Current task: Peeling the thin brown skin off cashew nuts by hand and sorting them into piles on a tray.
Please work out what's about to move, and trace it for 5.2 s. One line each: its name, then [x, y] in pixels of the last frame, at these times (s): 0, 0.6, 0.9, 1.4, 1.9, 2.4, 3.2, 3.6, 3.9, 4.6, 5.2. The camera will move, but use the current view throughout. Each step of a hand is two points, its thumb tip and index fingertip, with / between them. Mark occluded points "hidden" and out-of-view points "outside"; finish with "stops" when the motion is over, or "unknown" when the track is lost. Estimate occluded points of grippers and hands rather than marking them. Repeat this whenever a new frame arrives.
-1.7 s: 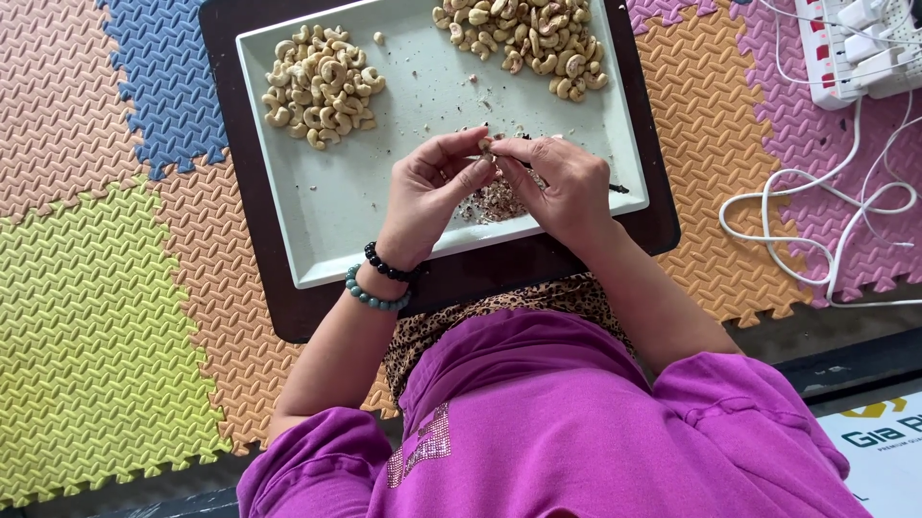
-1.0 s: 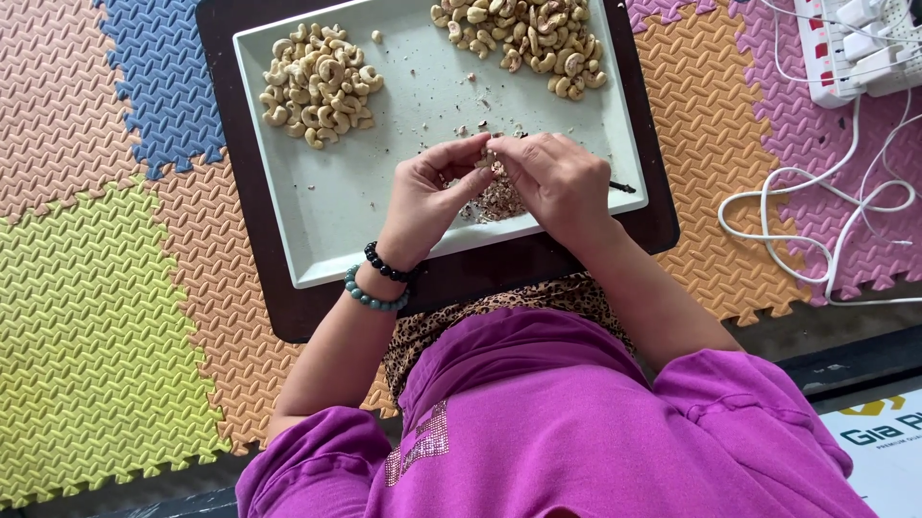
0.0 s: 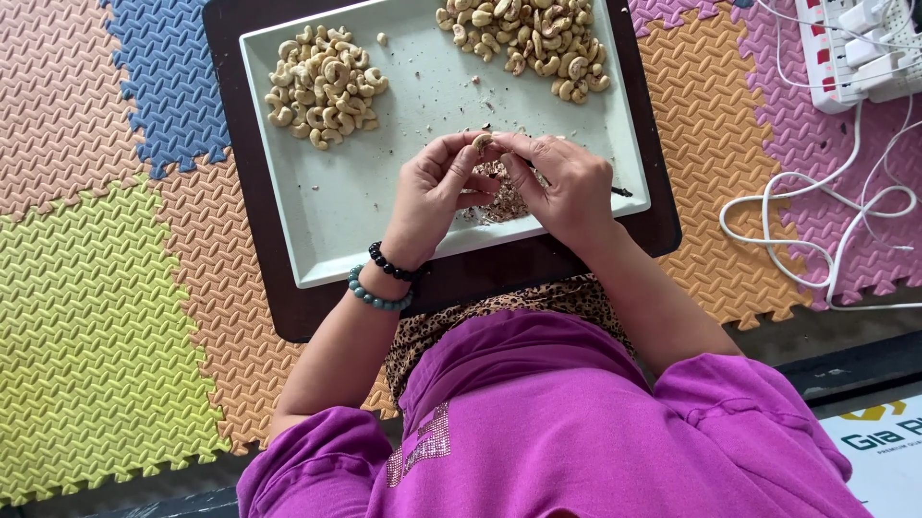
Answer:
left hand: [469, 147]/[481, 133] [480, 156]/[480, 131] [480, 157]/[478, 136] [483, 161]/[475, 131] [481, 160]/[477, 136] [482, 160]/[478, 135] [485, 166]/[481, 140] stops

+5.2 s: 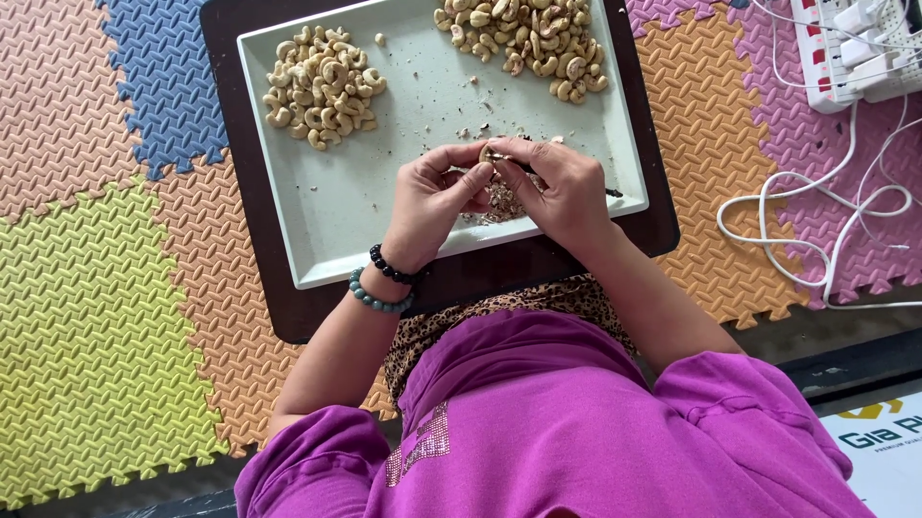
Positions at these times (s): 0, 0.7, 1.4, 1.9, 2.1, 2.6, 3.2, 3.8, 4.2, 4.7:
right hand: [497, 162]/[493, 145] [498, 164]/[494, 149] [501, 160]/[493, 148] [501, 159]/[497, 142] [505, 158]/[498, 146] [505, 156]/[499, 139] [510, 152]/[500, 139] [513, 152]/[507, 138] [497, 161]/[496, 136] [497, 162]/[498, 139]

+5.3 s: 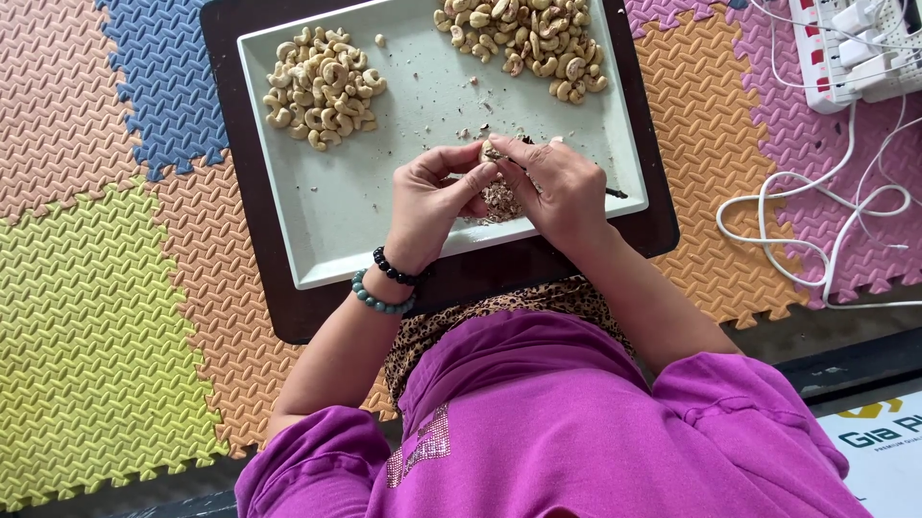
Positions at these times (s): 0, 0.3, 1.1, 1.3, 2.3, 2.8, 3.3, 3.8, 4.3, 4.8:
left hand: [493, 168]/[482, 145] [486, 162]/[478, 142] [489, 164]/[477, 145] [490, 163]/[478, 145] [486, 164]/[478, 142] [487, 162]/[479, 140] [469, 146]/[474, 133] [482, 161]/[476, 125] [473, 157]/[474, 133] [486, 171]/[476, 127]

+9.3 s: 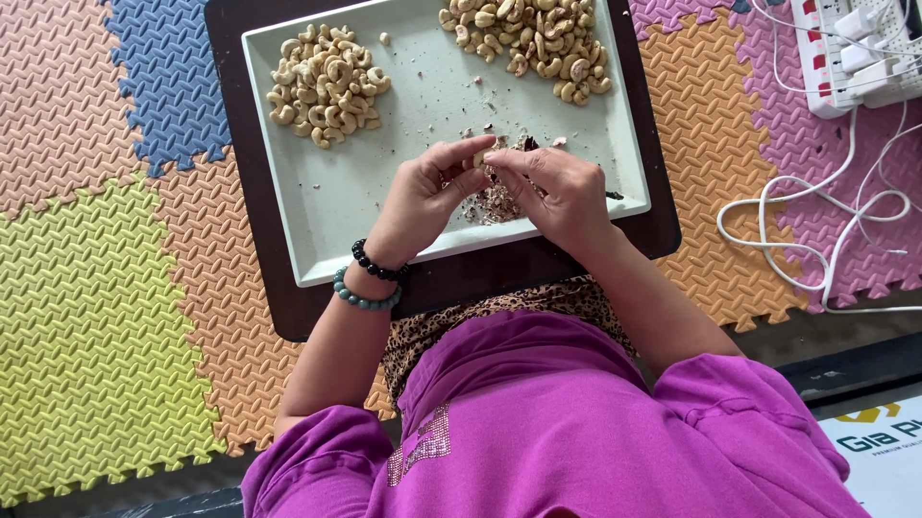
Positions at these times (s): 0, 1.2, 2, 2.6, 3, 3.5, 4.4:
left hand: [477, 171]/[482, 135] [479, 179]/[486, 142] [479, 175]/[482, 143] [467, 150]/[481, 145] [466, 154]/[467, 136] [474, 161]/[474, 142] [484, 169]/[476, 140]

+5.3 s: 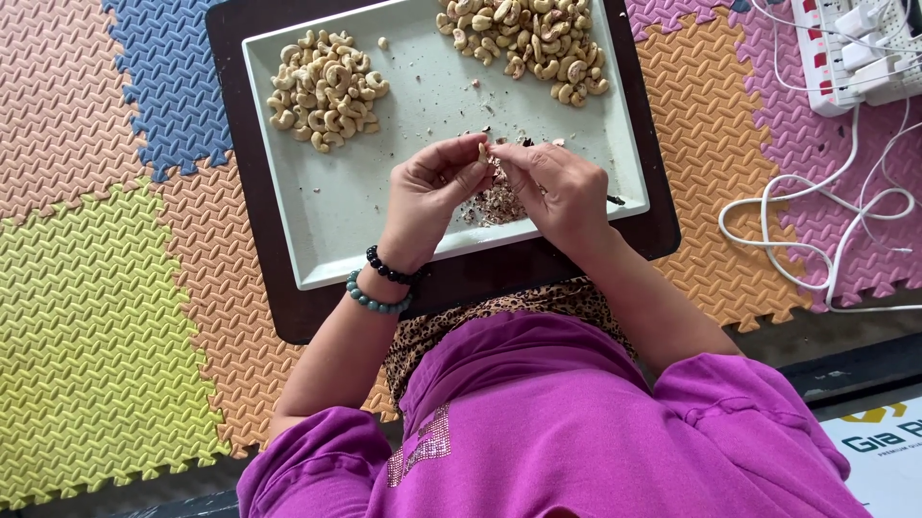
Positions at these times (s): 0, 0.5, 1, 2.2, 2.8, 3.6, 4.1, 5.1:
left hand: [483, 165]/[478, 138] [483, 166]/[479, 139] [463, 153]/[471, 122] [457, 51]/[452, 34] [482, 135]/[476, 121] [477, 168]/[475, 152] stops

